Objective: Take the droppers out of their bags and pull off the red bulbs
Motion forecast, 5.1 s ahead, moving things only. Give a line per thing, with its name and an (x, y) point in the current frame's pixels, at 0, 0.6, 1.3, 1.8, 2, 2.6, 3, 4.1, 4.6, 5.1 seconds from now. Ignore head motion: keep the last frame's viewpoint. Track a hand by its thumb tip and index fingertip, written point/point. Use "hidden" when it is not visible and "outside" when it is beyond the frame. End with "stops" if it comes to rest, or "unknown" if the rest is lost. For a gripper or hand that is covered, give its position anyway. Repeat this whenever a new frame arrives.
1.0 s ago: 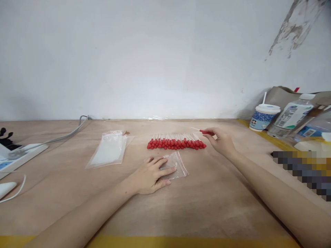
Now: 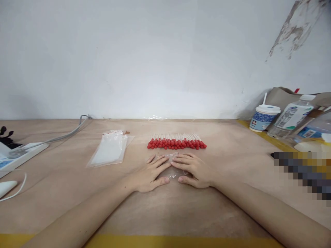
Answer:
clear zip bag: (169, 169) (162, 172) (109, 149) (106, 152) stops
red dropper bulb: hidden hidden hidden hidden (152, 145) (153, 144) (163, 161) (171, 164) (169, 165) (168, 166)
clear glass dropper tube: hidden hidden hidden hidden (155, 138) (162, 139) (173, 161) (174, 165) stops
left hand: (168, 182)/(174, 162) (159, 160)/(154, 162) (109, 146)/(114, 142) (148, 140)/(145, 140) (152, 138)/(147, 142) (150, 147)/(148, 149) (159, 163)/(158, 162) (171, 167)/(175, 162) (170, 169)/(173, 168) (167, 169)/(173, 167)
right hand: (180, 181)/(171, 165) (181, 176)/(173, 164) (182, 170)/(178, 164) (182, 170)/(178, 165) (182, 170)/(178, 165) (185, 160)/(183, 147) (176, 165)/(172, 158) (175, 167)/(169, 164) (176, 169)/(172, 167) (177, 170)/(173, 167)

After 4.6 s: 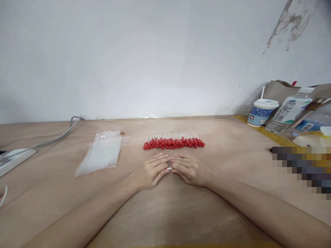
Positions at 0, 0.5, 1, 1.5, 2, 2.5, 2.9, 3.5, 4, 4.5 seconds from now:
red dropper bulb: (166, 168) (165, 169) (163, 170) (133, 146) (129, 147) stops
clear glass dropper tube: (171, 168) (172, 169) (172, 170) (173, 161) (169, 154) (168, 163) stops
red dropper bulb: hidden hidden hidden hidden hidden hidden (156, 140) (159, 156) (164, 168) (167, 169)
clear glass dropper tube: hidden hidden hidden hidden hidden hidden hidden (173, 150) (173, 167) (172, 169)
left hand: (167, 171)/(171, 169) (165, 171)/(170, 169) (165, 173)/(169, 171) (136, 147)/(138, 145) (134, 148)/(131, 142) (155, 144)/(152, 140) (163, 140)/(157, 141) (155, 157)/(154, 156) (163, 171)/(166, 159) (168, 172)/(172, 166)
right hand: (174, 171)/(170, 169) (175, 172)/(171, 169) (178, 172)/(171, 170) (180, 164)/(171, 156) (171, 158)/(170, 160) (159, 175)/(167, 169) (163, 174)/(165, 167) (184, 162)/(185, 144) (176, 170)/(172, 166) (174, 173)/(168, 166)

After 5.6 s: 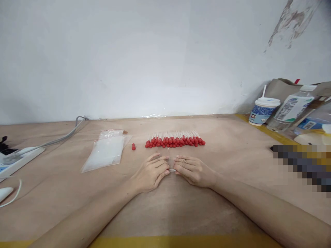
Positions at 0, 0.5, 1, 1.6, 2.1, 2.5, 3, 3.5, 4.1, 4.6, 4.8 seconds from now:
clear glass dropper tube: (173, 170) (173, 171) (178, 156) (173, 160) stops
red dropper bulb: hidden hidden hidden hidden (157, 141) (159, 142) (163, 160) (164, 163) (166, 164) stops
clear glass dropper tube: hidden hidden hidden hidden hidden hidden (174, 159) (173, 163) (173, 164) (172, 166) (173, 168)
left hand: (167, 171)/(169, 173) (162, 170)/(164, 172) (129, 143)/(131, 138) (143, 145)/(144, 142) (161, 141)/(162, 139) (158, 139)/(161, 139) (156, 165)/(161, 161) (165, 170)/(170, 156) (168, 168)/(173, 159) (168, 168)/(174, 163) (168, 170)/(174, 166)
right hand: (178, 173)/(173, 170) (185, 172)/(176, 169) (185, 161)/(179, 157) (171, 170)/(170, 159) (169, 170)/(168, 161) (171, 168)/(169, 159) (177, 167)/(174, 151) (178, 165)/(174, 163) (176, 166)/(171, 163) (175, 169)/(169, 163) (176, 170)/(171, 167)

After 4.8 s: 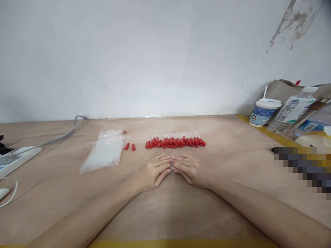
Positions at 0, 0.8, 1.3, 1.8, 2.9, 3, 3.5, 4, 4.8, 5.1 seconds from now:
red dropper bulb: (133, 147) (133, 147) (133, 147) (133, 147) (133, 147) (137, 145) hidden hidden (140, 143) (140, 143)
red dropper bulb: (168, 166) (163, 164) (160, 163) (123, 143) (125, 145) (124, 145) (127, 146) stops
clear glass dropper tube: (173, 169) (173, 173) (179, 160) (178, 154) (172, 160) stops
red dropper bulb: hidden hidden hidden hidden hidden hidden (152, 141) (149, 138) (169, 165) (170, 166)
clear glass dropper tube: hidden hidden hidden hidden hidden hidden hidden (159, 129) (173, 165) (174, 166)
left hand: (169, 171)/(174, 167) (167, 176)/(172, 174) (159, 164)/(162, 162) (130, 143)/(126, 137) (129, 142)/(127, 141) (128, 141)/(127, 140) (154, 140)/(150, 142) (147, 142)/(146, 142) (170, 168)/(175, 164) (170, 170)/(174, 164)
right hand: (176, 171)/(171, 168) (179, 175)/(173, 171) (185, 161)/(180, 155) (181, 157)/(181, 161) (174, 169)/(174, 162) (174, 169)/(174, 162) (174, 169)/(174, 162) (178, 163)/(176, 150) (176, 168)/(172, 163) (175, 168)/(171, 163)

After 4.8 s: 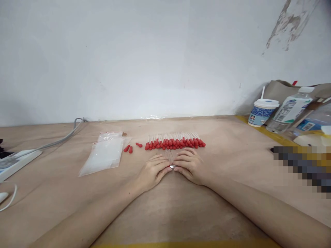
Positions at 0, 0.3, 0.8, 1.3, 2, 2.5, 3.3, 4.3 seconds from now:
red dropper bulb: (169, 167) (170, 168) hidden hidden hidden (124, 144) (122, 143) hidden
clear glass dropper tube: (173, 167) (174, 168) (174, 170) (174, 172) (181, 156) (179, 157) (175, 161) (175, 161)
left hand: (170, 170)/(175, 165) (170, 172)/(174, 165) (169, 173)/(175, 170) (168, 174)/(173, 173) (149, 154)/(151, 154) (133, 144)/(129, 140) (123, 143)/(125, 143) (147, 144)/(143, 145)
right hand: (176, 169)/(172, 165) (175, 169)/(171, 165) (177, 173)/(174, 172) (178, 175)/(174, 173) (187, 160)/(182, 157) (183, 159)/(181, 159) (175, 173)/(176, 160) (175, 173)/(176, 158)

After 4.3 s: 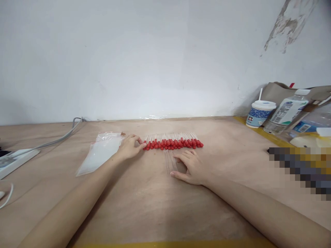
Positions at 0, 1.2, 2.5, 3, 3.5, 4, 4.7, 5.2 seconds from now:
red dropper bulb: (145, 143) (164, 166) hidden (154, 159) (118, 141) (120, 145) hidden hidden
clear glass dropper tube: (148, 138) (172, 166) (172, 170) (177, 158) (176, 158) (173, 162) stops
left hand: (146, 144)/(141, 145) (169, 170)/(171, 162) (166, 172)/(170, 169) (153, 160)/(157, 157) (123, 139)/(123, 136) (127, 140)/(125, 141) (146, 145)/(142, 149) (147, 149)/(148, 148)
right hand: (173, 173)/(173, 159) (175, 168)/(170, 164) (176, 172)/(172, 170) (184, 160)/(180, 155) (181, 160)/(179, 161) (174, 172)/(174, 162) (175, 177)/(173, 162) (177, 167)/(179, 145)

